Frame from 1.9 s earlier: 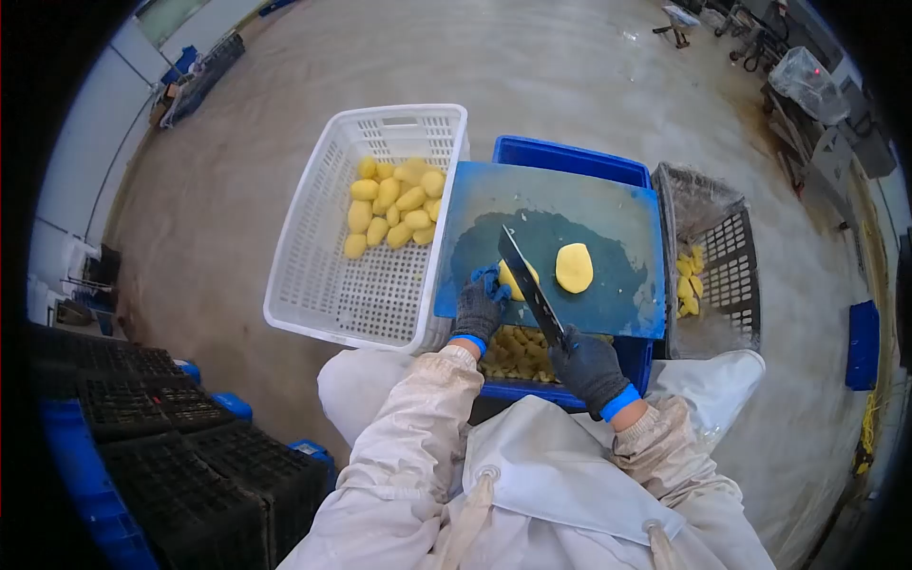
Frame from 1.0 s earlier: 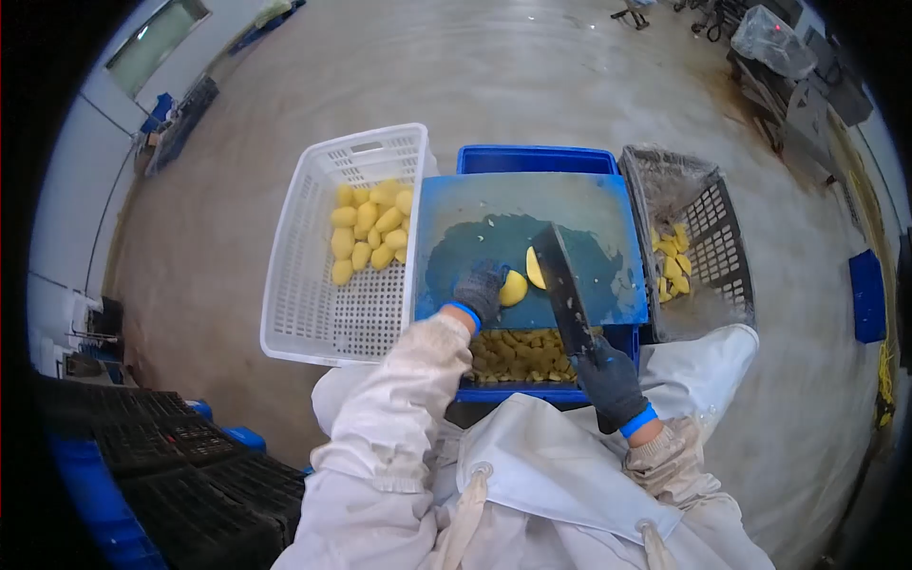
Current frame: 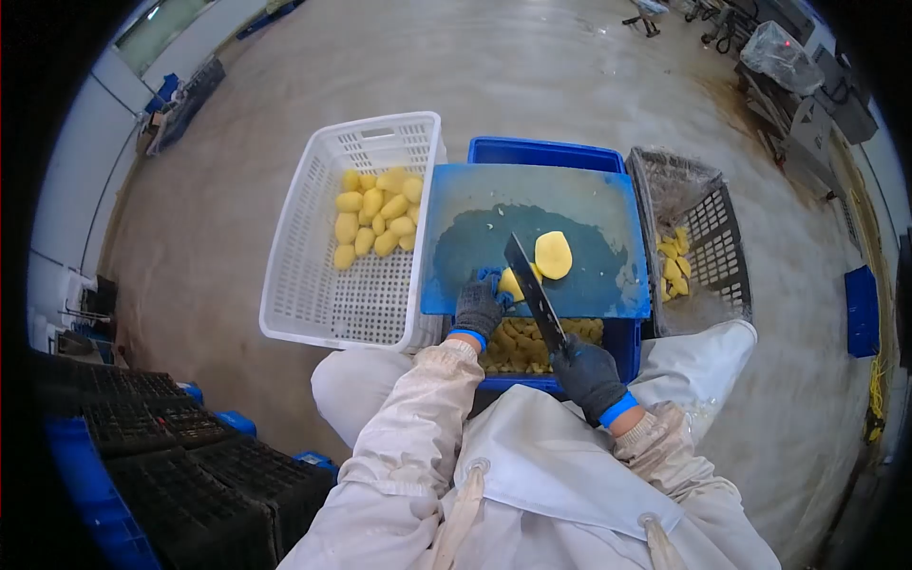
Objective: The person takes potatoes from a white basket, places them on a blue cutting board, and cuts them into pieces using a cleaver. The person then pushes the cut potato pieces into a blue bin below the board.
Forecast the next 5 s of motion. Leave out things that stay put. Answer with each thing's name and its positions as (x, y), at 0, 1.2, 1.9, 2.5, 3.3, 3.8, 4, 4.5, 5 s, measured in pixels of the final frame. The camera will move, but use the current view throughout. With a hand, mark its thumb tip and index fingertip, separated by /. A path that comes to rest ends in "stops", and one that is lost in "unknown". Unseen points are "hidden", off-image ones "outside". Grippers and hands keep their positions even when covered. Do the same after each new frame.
steel cleaver: (533, 291) (632, 277) (585, 281) (525, 283) (505, 277) (604, 273) (576, 283) (563, 297) (554, 283)
peeled potato half: (553, 255) (553, 255) (518, 284) (508, 280) (510, 279) (523, 284) (540, 284) stops
left hand: (507, 294)/(499, 275) (561, 327)/(568, 294) (520, 280)/(532, 251) (500, 292)/(482, 271) (497, 291)/(483, 271) (516, 295)/(526, 260) (541, 304)/(521, 267) (528, 306)/(512, 277) (526, 301)/(512, 273)
right hand: (555, 354)/(565, 348) (619, 340)/(617, 333) (597, 348)/(598, 341) (553, 338)/(558, 332) (538, 331)/(544, 329) (609, 344)/(609, 333) (589, 345)/(592, 339) (586, 356)/(592, 355) (572, 340)/(577, 336)

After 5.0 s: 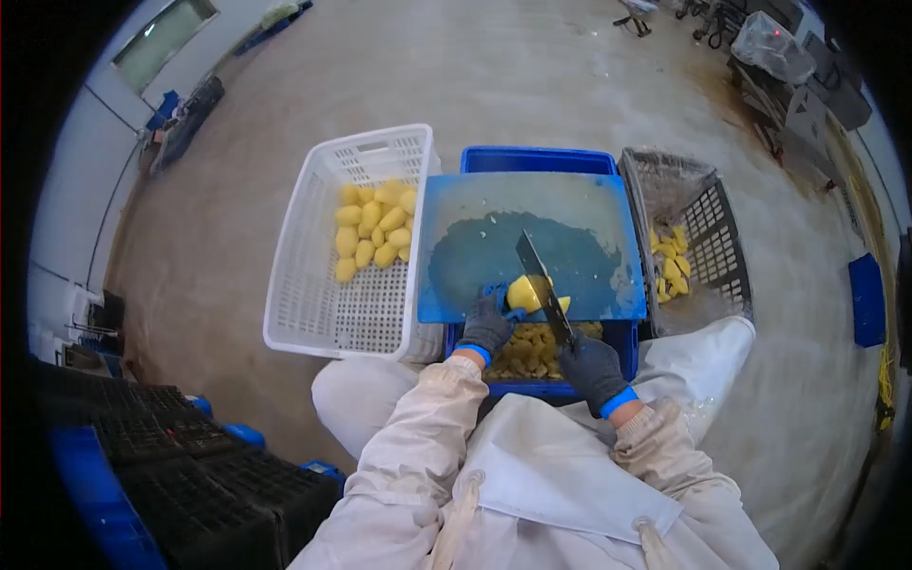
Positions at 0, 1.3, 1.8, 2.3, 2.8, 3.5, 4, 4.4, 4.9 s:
steel cleaver: (544, 288) (608, 280) (623, 274) (635, 273) (653, 283) (614, 301) (539, 311) (535, 309) (651, 280)
small potato chunk: hidden hidden hidden hidden (552, 357) (507, 291) (508, 292) (507, 290) (551, 339)
left hand: (520, 307)/(505, 279) (534, 275)/(531, 253) (555, 368)/(565, 355) (519, 368)/(525, 353) (555, 363)/(559, 351) (503, 297)/(493, 293) (508, 295)/(503, 287) (505, 297)/(498, 278) (544, 342)/(558, 326)
right hand: (564, 344)/(570, 339) (618, 342)/(619, 332) (626, 335)/(626, 325) (632, 333)/(630, 324) (651, 341)/(648, 332) (616, 365)/(616, 354) (559, 370)/(563, 361) (559, 365)/(565, 362) (658, 343)/(656, 333)

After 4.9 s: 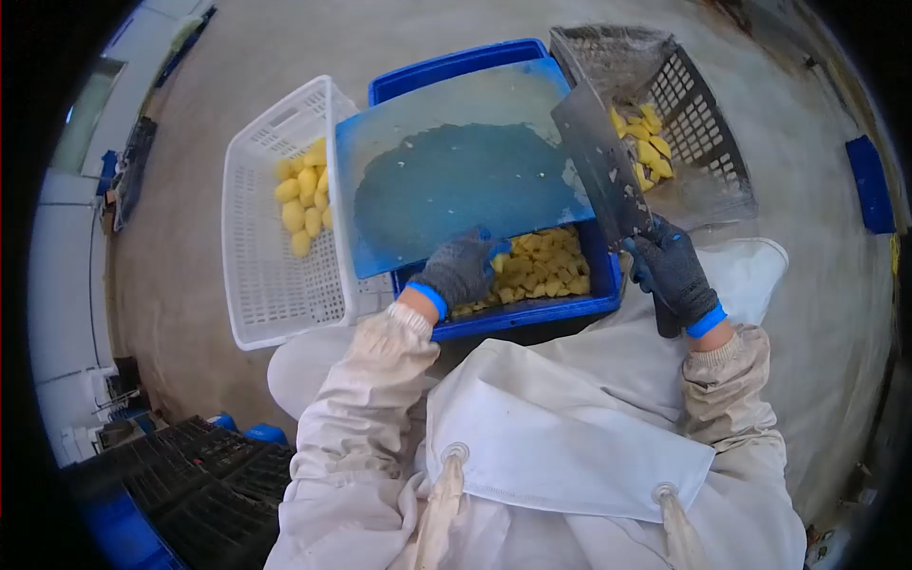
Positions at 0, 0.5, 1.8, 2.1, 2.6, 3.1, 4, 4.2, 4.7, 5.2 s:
steel cleaver: (601, 164) (610, 154) (546, 159) (533, 189) (502, 148) (498, 140) (497, 155) (515, 161) (470, 189) (449, 201)
small potato chunk: hidden hidden (432, 246) (455, 265) hidden hidden hidden hidden hidden hidden
peeled yellow potato: hidden hidden hidden hidden hidden hidden (439, 198) (448, 215) (439, 204) (447, 202)
left hand: (489, 267)/(504, 244) (561, 293)/(564, 283) (424, 254)/(432, 237) (453, 266)/(459, 251) (266, 241)/(273, 240) (356, 202)/(339, 182) (437, 195)/(430, 181) (461, 210)/(434, 197) (422, 194)/(421, 181) (429, 185)/(422, 181)
right hand: (629, 245)/(625, 231) (634, 225)/(628, 215) (581, 234)/(578, 216) (562, 267)/(559, 246) (526, 200)/(525, 197) (514, 193)/(513, 194) (508, 210)/(509, 207) (533, 238)/(533, 225) (500, 258)/(509, 243) (493, 273)/(510, 256)

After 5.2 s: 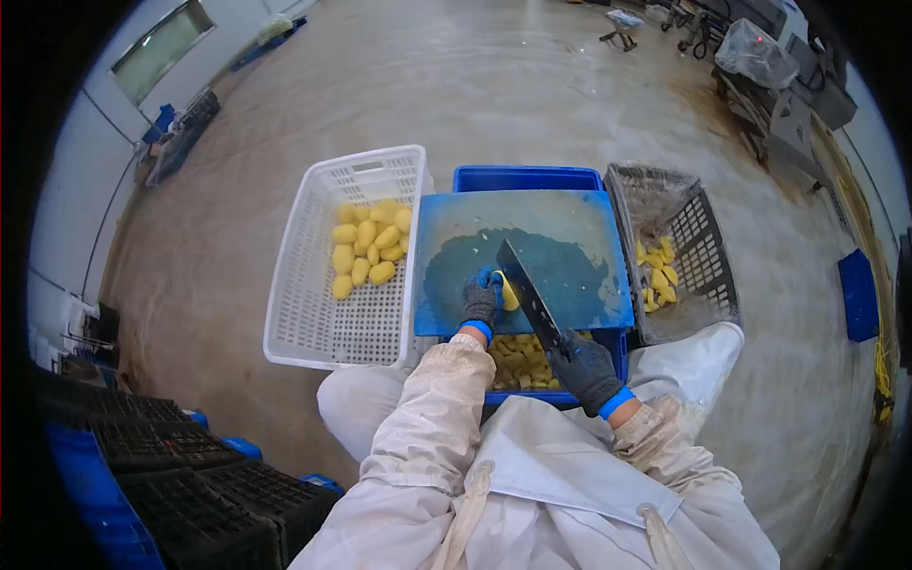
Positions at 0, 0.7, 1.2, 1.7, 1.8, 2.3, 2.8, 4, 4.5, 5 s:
steel cleaver: (529, 294) (523, 277) (474, 272) (517, 292) (512, 297) (497, 283) (491, 306) (521, 309) stops
peeled yellow potato: (506, 292) (509, 292) (476, 303) (492, 304) stops
left hand: (497, 275)/(489, 270) (506, 273)/(499, 269) (469, 294)/(463, 287) (480, 306)/(471, 293) (479, 309)/(472, 299) (480, 312)/(474, 300) (480, 312)/(475, 300) (495, 318)/(478, 301) (491, 316)/(478, 301) (494, 315)/(477, 294)
right hand: (550, 352)/(562, 343) (544, 325)/(551, 326) (491, 323)/(499, 318) (539, 348)/(547, 342) (534, 353)/(544, 346) (504, 342)/(518, 336) (501, 363)/(510, 355) (552, 356)/(556, 343) (553, 353)/(560, 351) (543, 349)/(548, 350)

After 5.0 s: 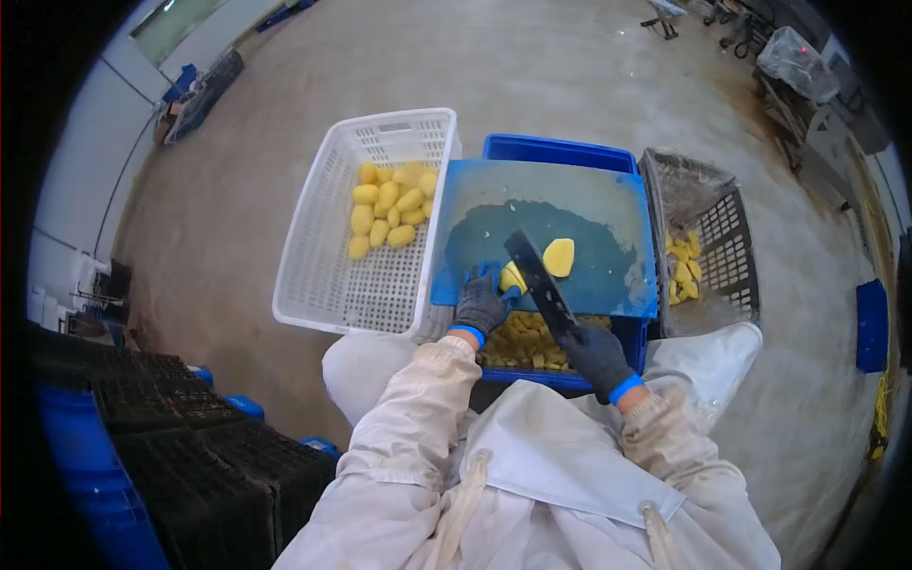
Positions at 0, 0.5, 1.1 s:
steel cleaver: (539, 284) (638, 263) (614, 264)
peeled yellow potato: (514, 278) (565, 360) hidden
peeled potato half: (559, 256) (559, 256) (533, 276)
left hand: (515, 290)/(500, 266) (575, 322)/(579, 294) (524, 283)/(544, 262)
right hand: (565, 332)/(569, 333) (631, 325)/(629, 316) (622, 329)/(619, 321)

